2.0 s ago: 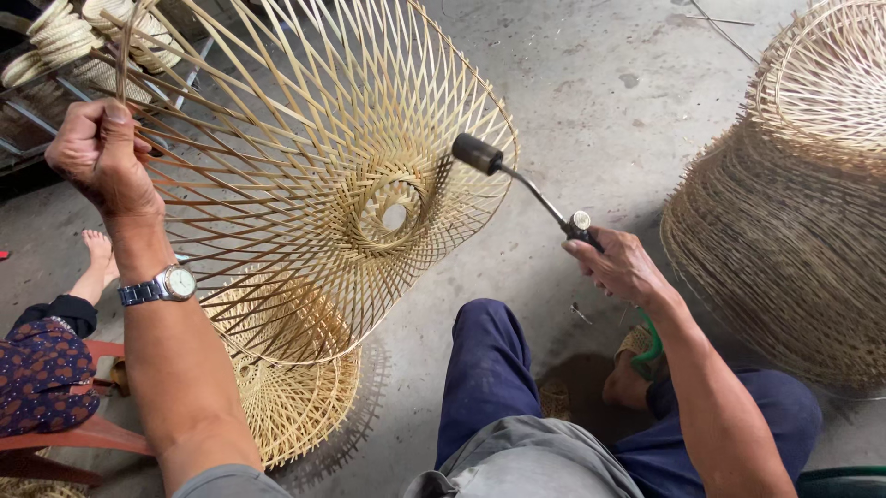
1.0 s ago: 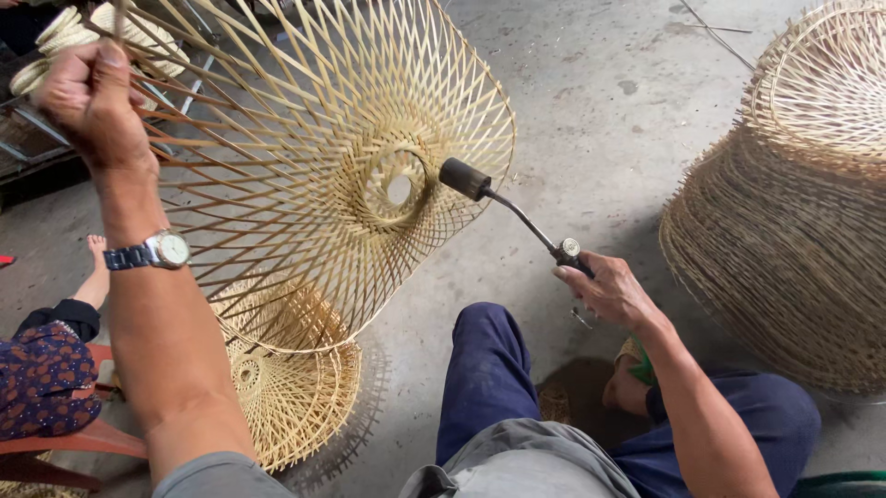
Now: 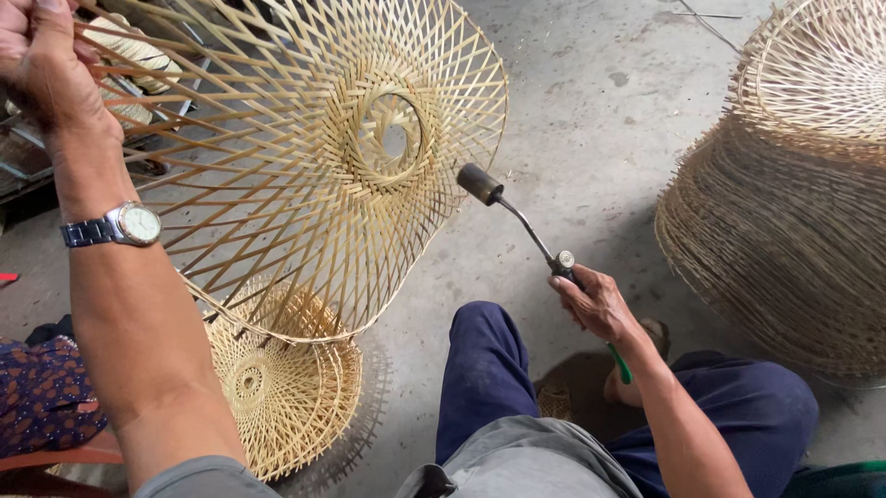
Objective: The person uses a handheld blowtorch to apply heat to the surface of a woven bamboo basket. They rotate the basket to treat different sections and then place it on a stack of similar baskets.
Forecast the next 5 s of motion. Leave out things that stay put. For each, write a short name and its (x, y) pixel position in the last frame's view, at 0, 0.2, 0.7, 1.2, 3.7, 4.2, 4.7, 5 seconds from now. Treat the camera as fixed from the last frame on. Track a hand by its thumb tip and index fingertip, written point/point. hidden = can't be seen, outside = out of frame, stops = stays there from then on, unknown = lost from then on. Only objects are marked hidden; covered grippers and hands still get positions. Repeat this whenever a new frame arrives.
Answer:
handheld gas blowtorch: (530, 230) (533, 220) (540, 229) (528, 233) (454, 273) (444, 278) (435, 260) (429, 245)
woven bamboo basket: (332, 138) (330, 131) (326, 124) (339, 132) hidden hidden (372, 193) (361, 210)
left hand: outside/(69, 5) outside/(59, 11) (16, 14)/(41, 31) (29, 2)/(48, 24) unknown
right hand: (552, 277)/(564, 292) (550, 271)/(561, 290) (559, 272)/(569, 291) (555, 288)/(560, 304) (493, 321)/(512, 320) (484, 316)/(502, 312) (480, 297)/(497, 303) (472, 282)/(489, 296)

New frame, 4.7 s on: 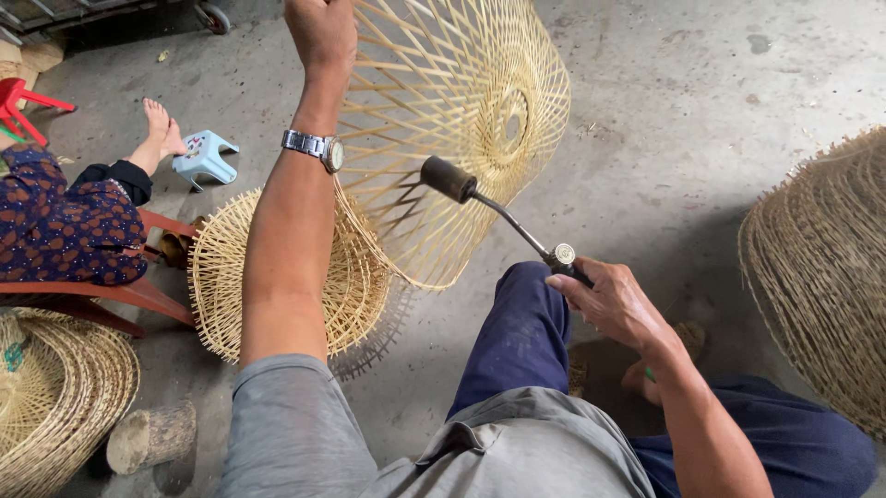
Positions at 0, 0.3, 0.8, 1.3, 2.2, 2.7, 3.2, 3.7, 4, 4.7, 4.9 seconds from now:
handheld gas blowtorch: (512, 221) (510, 203) (531, 220) (546, 210) (521, 221) (535, 255) (569, 239) (686, 196) (646, 178) (665, 169) (648, 179)
woven bamboo basket: (457, 127) (440, 145) (432, 126) (417, 125) (464, 116) (429, 100) (398, 86) (402, 105) (426, 141) (460, 207) (462, 229)
left hand: outside/(348, 11) outside/(368, 25) outside/(369, 10) outside/(352, 11) outside unknown
right hand: (553, 274)/(567, 283) (549, 255)/(560, 274) (553, 275)/(566, 291) (560, 257)/(575, 280) (558, 285)/(577, 299) (587, 311)/(607, 332) (607, 280)/(622, 306) (707, 250)/(702, 269) (678, 239)/(684, 265) (659, 237)/(670, 251) (648, 245)/(657, 256)

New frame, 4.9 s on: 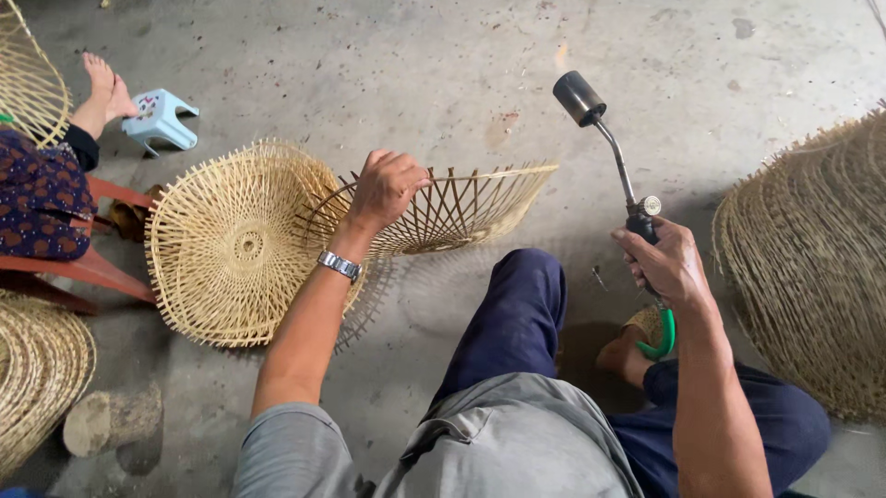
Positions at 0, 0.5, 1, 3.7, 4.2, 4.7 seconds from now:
woven bamboo basket: (432, 210) (431, 258) (422, 278) (213, 231) (234, 262) (234, 262)
left hand: (427, 183)/(423, 182) (409, 249)/(364, 240) (430, 274)/(404, 294) (222, 305)/(202, 310) (403, 365)/(405, 378) (412, 391)/(410, 403)

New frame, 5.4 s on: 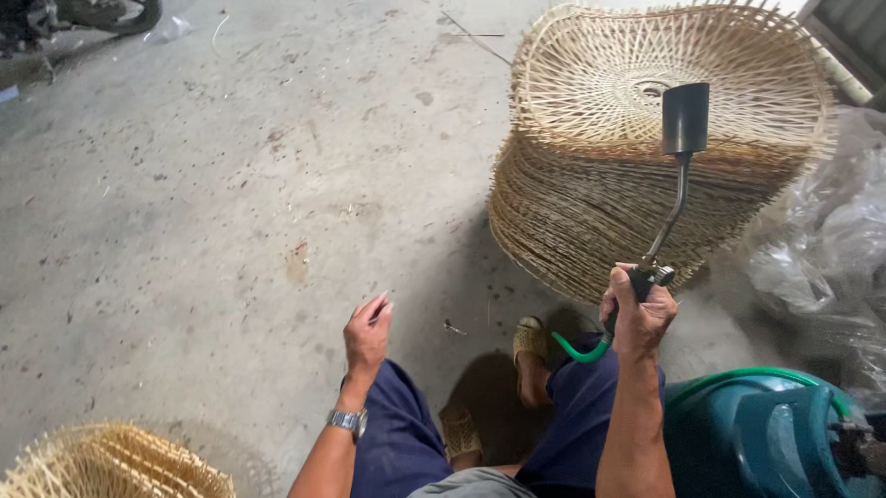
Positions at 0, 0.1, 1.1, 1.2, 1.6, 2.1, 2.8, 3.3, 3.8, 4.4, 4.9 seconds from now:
handheld gas blowtorch: (677, 208) (691, 208) (773, 245) (779, 249) (784, 253) (806, 257) (802, 261) (795, 257) (783, 255) (683, 206) (415, 242)
woven bamboo basket: (662, 83) (662, 83) (705, 77) (704, 77) (732, 53) (737, 62) (707, 82) (709, 61) outside (293, 119) (212, 248)
left hand: (387, 307)/(383, 295) (431, 265)/(430, 252) (583, 160)/(582, 153) (585, 158)/(580, 152) (610, 90)/(594, 98) (618, 157)/(610, 129) (707, 137)/(688, 150) (727, 52)/(702, 62) outside/(416, 9) outside/(22, 30) (42, 151)/(33, 173)
right hand: (618, 273)/(619, 269) (628, 270)/(629, 266) (678, 281)/(680, 278) (682, 282)/(683, 279) (687, 286)/(688, 283) (701, 286)/(702, 283) (703, 288)/(701, 286) (697, 287)/(696, 286) (693, 288)/(691, 287) (636, 266)/(631, 268) (462, 295)/(471, 291)

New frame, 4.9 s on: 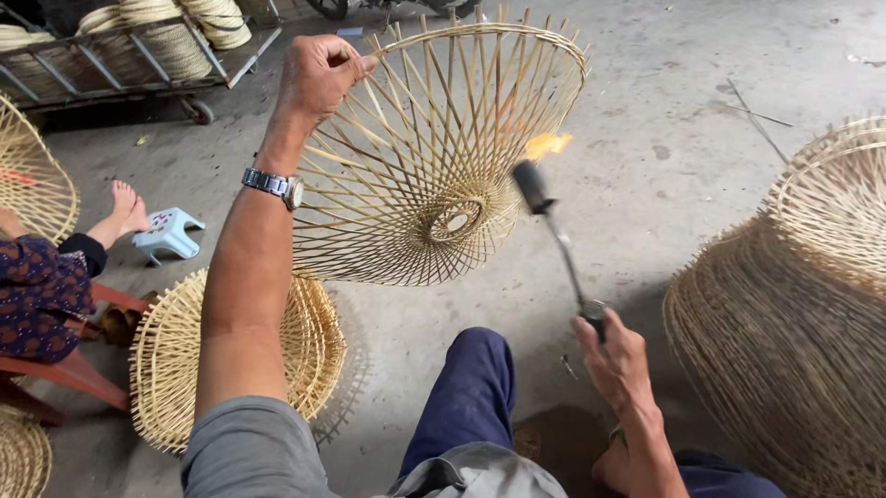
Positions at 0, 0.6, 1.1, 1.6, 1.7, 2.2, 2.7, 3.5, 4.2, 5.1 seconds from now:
handheld gas blowtorch: (565, 252) (527, 204) (529, 199) (561, 213) (563, 209) (618, 219) (611, 219) (624, 207) (657, 203) (666, 227)
woven bamboo basket: (436, 166) (417, 187) (424, 207) (419, 214) (418, 214) (416, 212) (416, 209) (431, 193) (429, 184) (427, 180)
left hand: (372, 61)/(358, 73) (377, 110)/(364, 116) (407, 134)/(391, 138) (403, 146)/(387, 150) (399, 146)/(382, 151) (374, 141)/(358, 145) (345, 134)/(328, 122) (299, 128)/(288, 124) (289, 123)/(275, 118) (255, 128)/(245, 129)
right hand: (581, 319)/(589, 322) (551, 271)/(567, 287) (556, 259)/(577, 267) (584, 277)/(606, 289) (590, 280)/(610, 292) (629, 288)/(638, 306) (635, 290)/(639, 314) (648, 293)/(647, 313) (671, 276)/(672, 306) (681, 291)/(681, 323)

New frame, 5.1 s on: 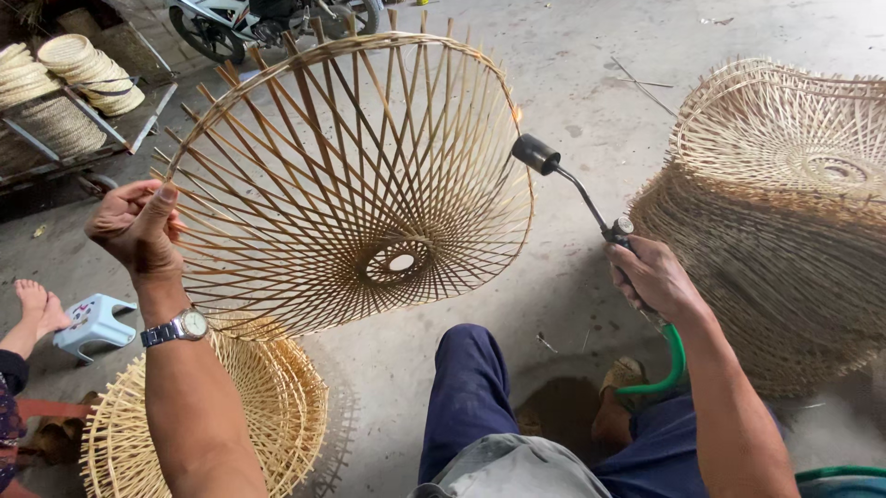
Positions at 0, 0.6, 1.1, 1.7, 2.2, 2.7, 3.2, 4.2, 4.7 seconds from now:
handheld gas blowtorch: (584, 195) (595, 211) (557, 221) (610, 207) (617, 218) (634, 182) (635, 162) (621, 238) (576, 263)
woven bamboo basket: (360, 201) (355, 188) (354, 184) (353, 181) (341, 173) (356, 173) (358, 174) (360, 149) (387, 117)
left hand: (167, 185)/(156, 189) (141, 198)/(141, 203) unknown
right hand: (610, 248)/(618, 276) (618, 259)/(624, 284) (605, 277)/(611, 299) (635, 270)/(636, 292) (639, 274)/(641, 299) (649, 248)/(648, 269) (657, 237)/(656, 258) (639, 295)/(638, 316) (603, 315)/(602, 331)

